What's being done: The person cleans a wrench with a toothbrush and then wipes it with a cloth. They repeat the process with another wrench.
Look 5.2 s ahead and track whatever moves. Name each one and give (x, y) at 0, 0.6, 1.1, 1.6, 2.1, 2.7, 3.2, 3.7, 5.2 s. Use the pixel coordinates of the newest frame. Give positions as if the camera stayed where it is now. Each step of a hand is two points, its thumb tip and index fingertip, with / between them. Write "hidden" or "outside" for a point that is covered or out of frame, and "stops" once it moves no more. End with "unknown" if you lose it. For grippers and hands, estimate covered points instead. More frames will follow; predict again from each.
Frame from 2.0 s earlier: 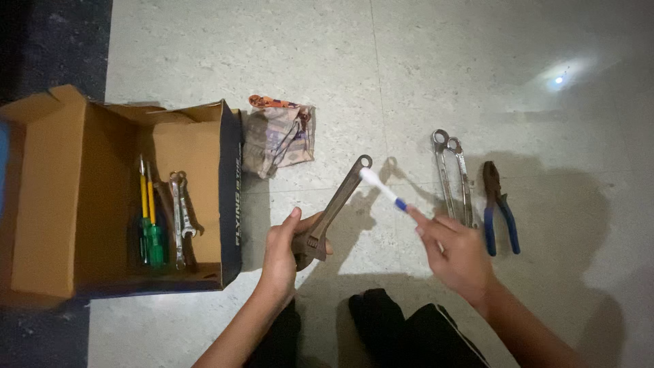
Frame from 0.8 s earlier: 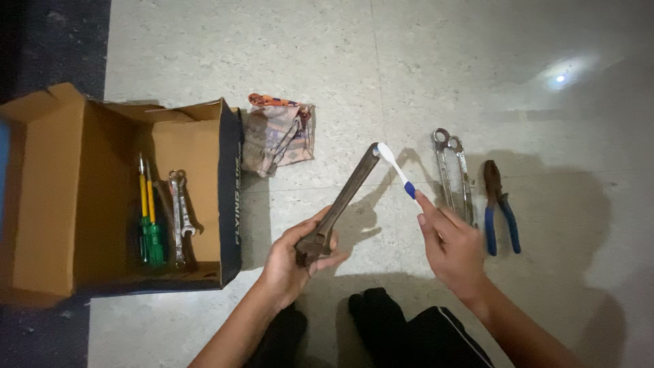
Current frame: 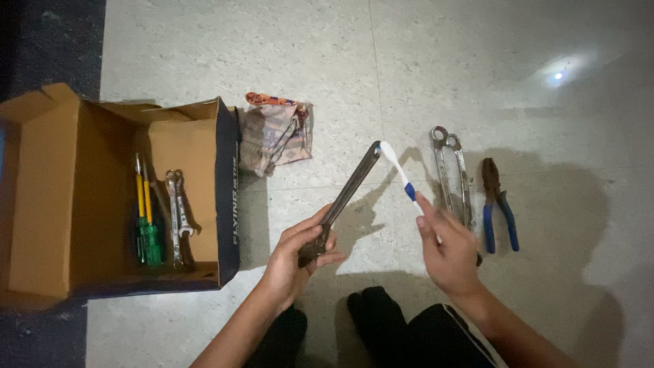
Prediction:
white and blue toothbrush: (410, 191) (401, 202) (409, 195) (409, 200) (413, 193) (425, 187) (404, 205) (403, 201) (390, 208)
left hand: (318, 224)/(335, 205) (317, 228)/(329, 204) (323, 234)/(328, 206) (321, 241)/(328, 211) (319, 231)/(325, 202) (318, 230)/(327, 207) (320, 233)/(313, 193) (317, 233)/(308, 197) (313, 221)/(309, 201)
right hand: (419, 222)/(415, 199) (423, 222)/(402, 205) (429, 219)/(416, 199) (436, 216)/(422, 211) (427, 218)/(423, 202) (434, 216)/(433, 195) (421, 229)/(415, 222) (425, 230)/(412, 212) (409, 237)/(399, 216)

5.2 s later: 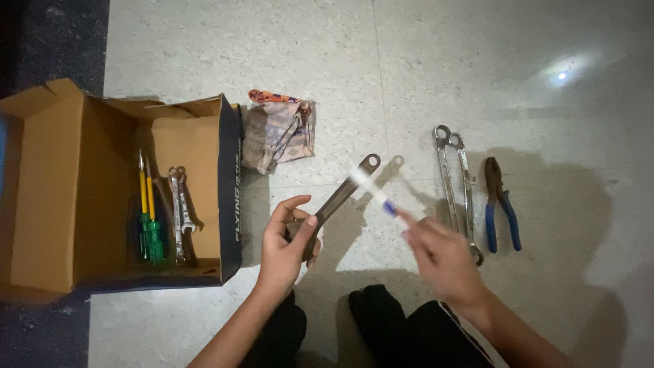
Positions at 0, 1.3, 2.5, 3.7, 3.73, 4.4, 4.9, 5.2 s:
white and blue toothbrush: (390, 209) (402, 209) (402, 206) (362, 239) (365, 234) (360, 236) (363, 236) (398, 197)
left hand: (314, 220)/(310, 201) (312, 214)/(307, 205) (307, 213)/(304, 204) (305, 206)/(305, 198) (304, 206)/(304, 198) (299, 205)/(297, 197) (302, 202)/(297, 199) (304, 204)/(295, 204)
right hand: (409, 238)/(399, 216) (417, 235)/(406, 221) (416, 237)/(410, 215) (389, 260)/(370, 245) (391, 255)/(375, 239) (389, 256)/(366, 243) (388, 260)/(369, 249) (414, 223)/(406, 209)

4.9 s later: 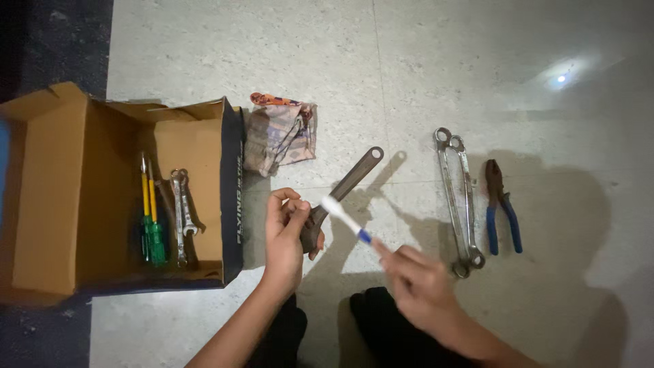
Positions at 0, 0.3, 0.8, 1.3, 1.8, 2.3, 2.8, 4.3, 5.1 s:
rusty adjustable wrench: (337, 194) (334, 199) (329, 191) (332, 184) (312, 183) (316, 189) (344, 187) (333, 199) (331, 201)
white and blue toothbrush: (365, 237) (400, 198) (358, 233) (417, 184) (398, 194) (381, 188) (408, 163) (400, 184) (390, 196)
left hand: (304, 203)/(299, 200) (306, 204)/(296, 205) (300, 203)/(295, 200) (310, 198)/(306, 183) (326, 198)/(317, 186) (338, 201)/(328, 191) (309, 180)/(321, 191) (330, 212)/(334, 207) (327, 217)/(330, 208)
right hand: (390, 261)/(371, 249) (417, 223)/(409, 210) (383, 250)/(364, 241) (424, 211)/(426, 187) (408, 218)/(406, 195) (382, 211)/(377, 213) (401, 192)/(404, 195) (413, 214)/(409, 192) (406, 225)/(399, 208)

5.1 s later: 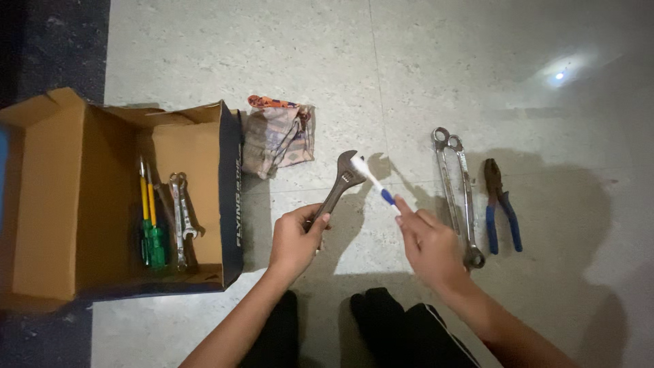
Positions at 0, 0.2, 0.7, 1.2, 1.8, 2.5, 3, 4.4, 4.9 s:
rusty adjustable wrench: (330, 202) (327, 203) (328, 204) (329, 203) (334, 206) (334, 206) (328, 201) (325, 212) (335, 221)
white and blue toothbrush: (388, 197) (371, 216) (378, 211) (383, 208) (394, 192) (389, 190) (384, 204) (373, 214) (389, 200)
left hand: (326, 218)/(329, 209) (326, 215)/(329, 207) (325, 216)/(327, 208) (325, 217)/(326, 207) (329, 220)/(331, 212) (331, 219)/(331, 214) (331, 217)/(328, 203) (329, 213)/(336, 211) (335, 220)/(349, 216)
right hand: (404, 226)/(397, 209) (392, 234)/(380, 218) (395, 230)/(383, 216) (402, 229)/(388, 214) (409, 217)/(401, 197) (400, 216)/(396, 195) (398, 226)/(388, 213) (390, 233)/(377, 214) (401, 225)/(395, 209)

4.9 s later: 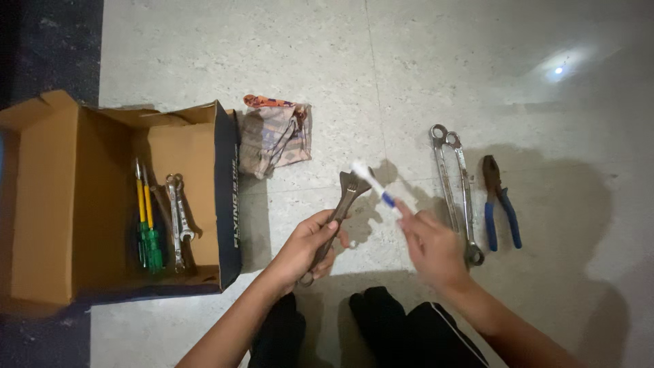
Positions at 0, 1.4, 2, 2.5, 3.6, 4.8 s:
white and blue toothbrush: (388, 200) (376, 221) (375, 221) (393, 203) (391, 194) (383, 206)
left hand: (334, 222)/(349, 218) (330, 216)/(345, 220) (322, 212)/(336, 208) (323, 212)/(336, 206) (330, 218)/(343, 213) (331, 216)/(337, 203)
right hand: (401, 226)/(395, 209) (397, 239)/(384, 232) (391, 240)/(383, 232) (402, 226)/(398, 204) (402, 221)/(398, 202) (399, 228)/(386, 215)

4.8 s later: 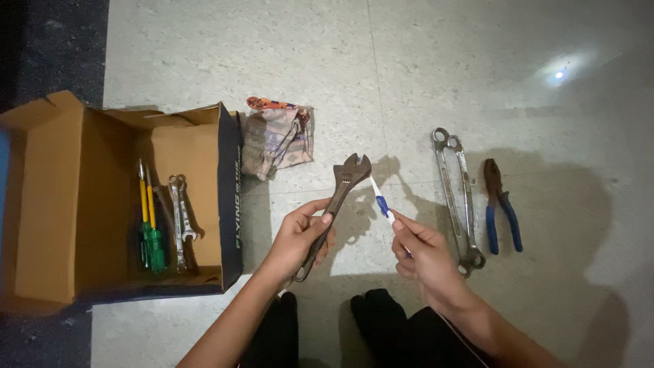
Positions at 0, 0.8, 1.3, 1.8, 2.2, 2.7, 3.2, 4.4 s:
rusty adjustable wrench: (330, 215) (334, 204) (329, 201) (329, 191) (325, 190) (326, 192) (327, 195) (327, 188)
white and blue toothbrush: (383, 205) (387, 209) (390, 207) (374, 214) (386, 202) (374, 195) (373, 193) (359, 219)
left hand: (331, 215)/(338, 203) (327, 215)/(334, 211) (317, 205)/(327, 213) (315, 202)/(322, 213) (311, 199)/(318, 211) (315, 199)/(322, 210) (318, 200)/(323, 209) (276, 185)/(321, 203)
right hand: (398, 228)/(386, 215) (404, 225)/(388, 219) (403, 221)/(391, 226) (396, 232)/(379, 232) (401, 228)/(393, 210) (393, 218)/(383, 204) (390, 213)/(380, 202) (382, 233)/(371, 232)

